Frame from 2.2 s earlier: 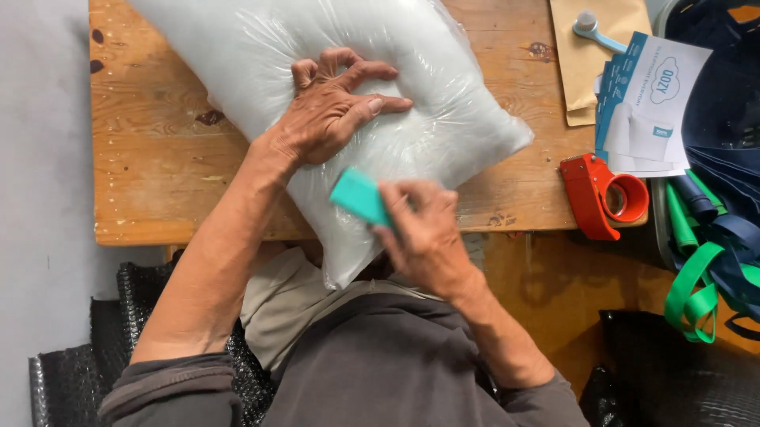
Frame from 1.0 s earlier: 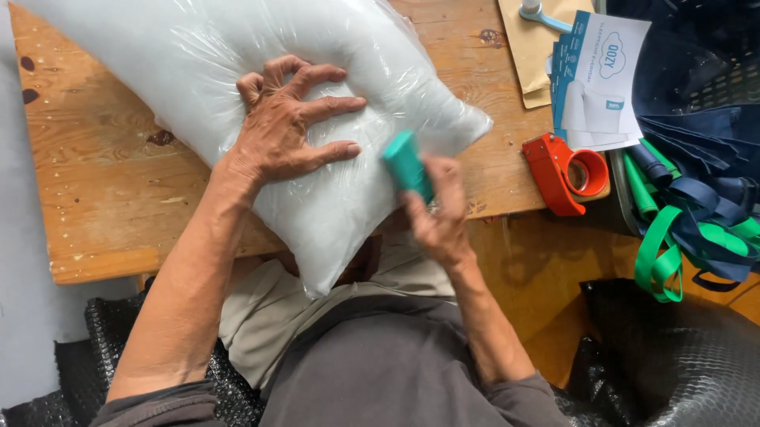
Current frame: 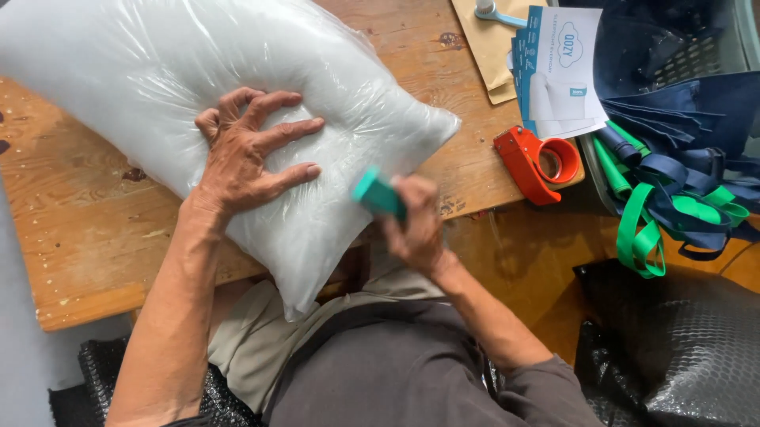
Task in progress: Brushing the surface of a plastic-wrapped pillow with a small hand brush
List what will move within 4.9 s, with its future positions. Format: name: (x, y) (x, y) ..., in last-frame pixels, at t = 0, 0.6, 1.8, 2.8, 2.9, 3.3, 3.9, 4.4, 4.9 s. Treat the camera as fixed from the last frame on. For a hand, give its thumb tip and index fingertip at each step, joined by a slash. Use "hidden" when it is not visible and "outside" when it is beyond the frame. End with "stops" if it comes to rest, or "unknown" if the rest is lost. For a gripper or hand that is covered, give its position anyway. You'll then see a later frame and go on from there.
white plastic-wrapped pillow: (226, 104) (202, 122) (181, 155) (224, 177) (232, 172) (223, 170) (228, 181) (323, 228) (275, 178)
small teal hand brush: (380, 196) (427, 154) (415, 26) (170, 207) (63, 286) outside (517, 69) (518, 155) (504, 143)
left hand: (321, 174)/(320, 126) (300, 199)/(304, 149) (44, 184)/outside (64, 373)/outside (51, 382)/outside (65, 334)/outside (56, 357)/outside (104, 349)/(85, 327) (103, 284)/(28, 233)
right hand: (387, 212)/(400, 181) (423, 160)/(418, 162) (403, 37)/(398, 31) (200, 236)/(191, 177) (115, 292)/(33, 269) outside (422, 87)/(432, 100) (530, 118)/(502, 122) (512, 145)/(502, 130)

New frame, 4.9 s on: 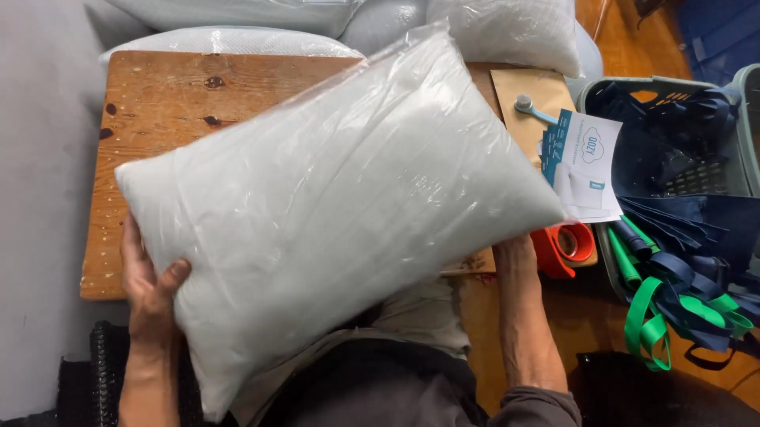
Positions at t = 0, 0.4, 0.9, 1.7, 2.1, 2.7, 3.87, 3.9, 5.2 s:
white plastic-wrapped pillow: (332, 208) (334, 205) (318, 202) (305, 221) (303, 216) (316, 218) (320, 212) (319, 213) (314, 205)
small teal hand brush: (529, 219) (520, 211) (492, 160) (366, 92) (375, 65) (441, 71) (453, 98) (451, 100) (447, 121)
left hand: (183, 264)/(134, 210) (185, 237)/(86, 167) (344, 252)/(309, 176) (374, 293)/(358, 235) (375, 290)/(357, 230) (374, 284)/(354, 225) (372, 280)/(352, 220) (372, 280)/(352, 219) (351, 230)/(297, 159)
right hand: (536, 222)/(528, 207) (525, 237)/(532, 209) (501, 166)/(506, 148) (385, 107)/(368, 99) (386, 86)/(380, 65) (442, 86)/(443, 64) (453, 109)/(455, 104) (453, 112)/(453, 115) (445, 123)/(442, 124)

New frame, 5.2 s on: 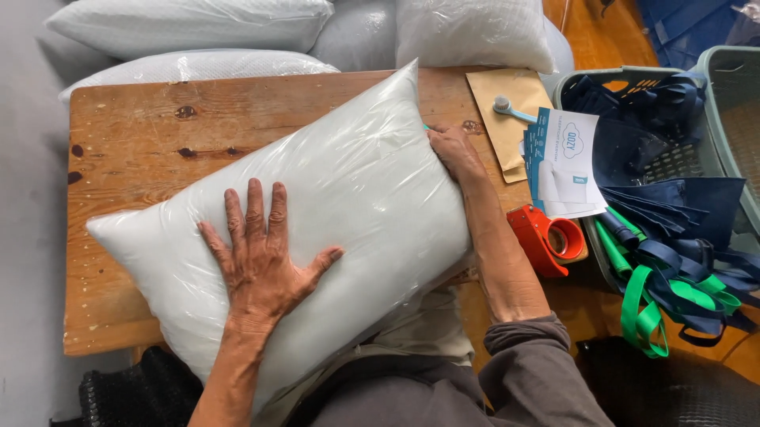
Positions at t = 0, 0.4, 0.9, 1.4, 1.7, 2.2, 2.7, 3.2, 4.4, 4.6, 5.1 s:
white plastic-wrapped pillow: (299, 231) (290, 238) (292, 220) (305, 221) (306, 225) (294, 235) (297, 225) (305, 222) (311, 213) (312, 214) (309, 206)
small teal hand brush: (426, 128) (403, 104) (455, 99) (387, 142) (428, 127) (422, 131) (329, 191) (428, 134) (443, 151) (444, 159) (362, 249)
left hand: (340, 252)/(277, 186) (327, 237)/(260, 179) (320, 242)/(264, 170) (316, 240)/(259, 172) (320, 235)/(263, 170) (328, 250)/(282, 189) (330, 255)/(272, 193) (331, 255)/(277, 193) (347, 273)/(278, 191) (348, 273)/(279, 191) (340, 293)/(269, 192)
right hand: (425, 131)/(422, 131) (407, 105)/(403, 117) (446, 111)/(463, 88) (388, 161)/(385, 135) (431, 137)/(430, 138) (430, 137)/(425, 144) (349, 214)/(349, 177) (432, 144)/(434, 131) (441, 167)/(447, 145) (451, 168)/(452, 157) (374, 262)/(361, 239)

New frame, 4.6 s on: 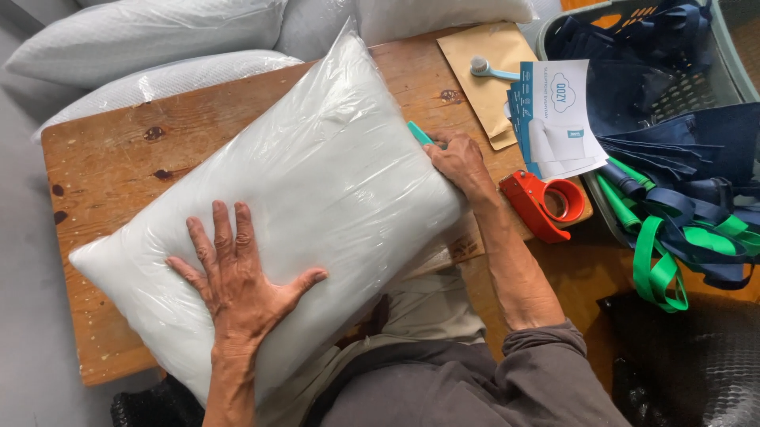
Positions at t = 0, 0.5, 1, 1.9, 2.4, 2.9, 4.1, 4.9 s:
white plastic-wrapped pillow: (279, 219) (277, 211) (275, 215) (279, 206) (273, 207) (271, 203) (261, 210) (272, 204)
small teal hand brush: (420, 135) (332, 249) (432, 145) (437, 115) (380, 160) (443, 119) (423, 169) (445, 139)
left hand: (328, 273)/(239, 202) (324, 294)/(231, 205) (330, 295)/(252, 226) (312, 283)/(247, 219) (316, 292)/(235, 213) (318, 296)/(235, 213) (320, 300)/(233, 214) (319, 303)/(233, 216)
right hand: (428, 144)/(430, 131) (349, 260)/(328, 240) (438, 151)/(433, 136) (434, 133)/(447, 102) (381, 179)/(378, 150) (436, 136)/(449, 107) (419, 191)/(435, 159) (454, 149)/(453, 129)

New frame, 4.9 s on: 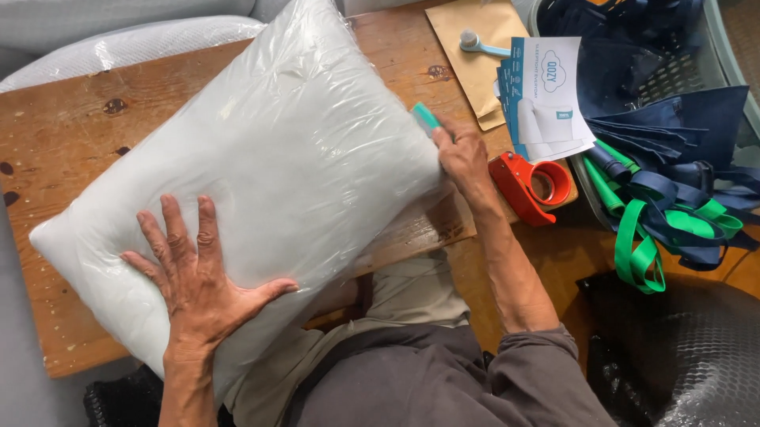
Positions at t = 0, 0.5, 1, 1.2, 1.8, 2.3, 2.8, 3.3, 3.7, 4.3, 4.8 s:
white plastic-wrapped pillow: (243, 190) (251, 191) (250, 189) (254, 191) (258, 188) (258, 188) (256, 193) (236, 197) (236, 208) (227, 203) (224, 213)
small teal hand brush: (429, 121) (326, 248) (454, 137) (345, 251) (453, 144) (334, 277) (470, 147) (252, 134) (183, 88) (368, 70) (479, 198)
left hand: (297, 294)/(200, 202) (295, 297)/(199, 202) (296, 300)/(202, 200) (294, 300)/(199, 201) (296, 302)/(202, 201) (294, 301)/(200, 201) (296, 302)/(202, 201) (303, 303)/(204, 211) (304, 304)/(205, 217) (306, 302)/(202, 215) (298, 310)/(200, 216)
right hand: (438, 132)/(437, 111) (337, 259)/(322, 243) (452, 154)/(462, 127) (360, 264)/(354, 251) (452, 159)/(469, 131) (344, 280)/(353, 258) (456, 161)/(477, 132) (270, 157)/(249, 118) (201, 93)/(206, 106) (372, 64)/(382, 69) (480, 203)/(478, 186)

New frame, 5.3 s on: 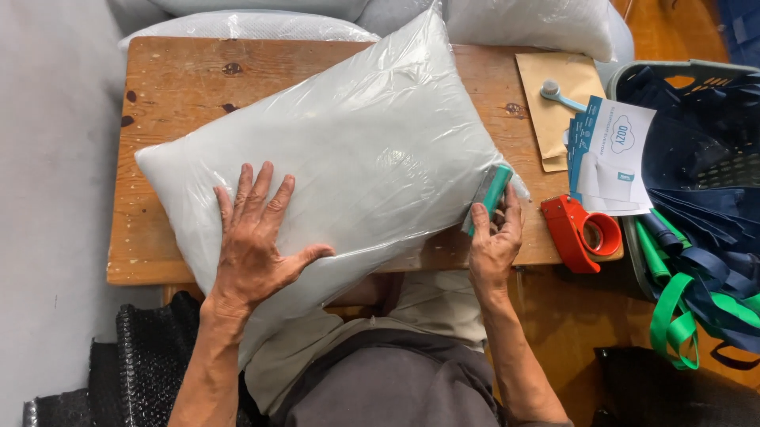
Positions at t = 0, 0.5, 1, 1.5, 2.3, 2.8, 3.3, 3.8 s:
white plastic-wrapped pillow: (323, 178) (314, 185) (341, 152) (349, 158) (344, 149) stops
small teal hand brush: (488, 199) (465, 147) (497, 167) (366, 136) (178, 154) (263, 144) (234, 171) (175, 186)
left hand: (332, 250)/(289, 176) (203, 245)/(155, 239) (221, 155)/(170, 143) (402, 146)/(369, 122) (199, 157)/(176, 156) (284, 153)/(260, 141) (256, 176)/(231, 161) (205, 183)/(177, 180)
right hand: (477, 204)/(510, 183) (457, 163)/(483, 131) (481, 174)/(521, 153) (403, 140)/(396, 130) (411, 114)/(416, 93) (416, 114)/(420, 94) stops

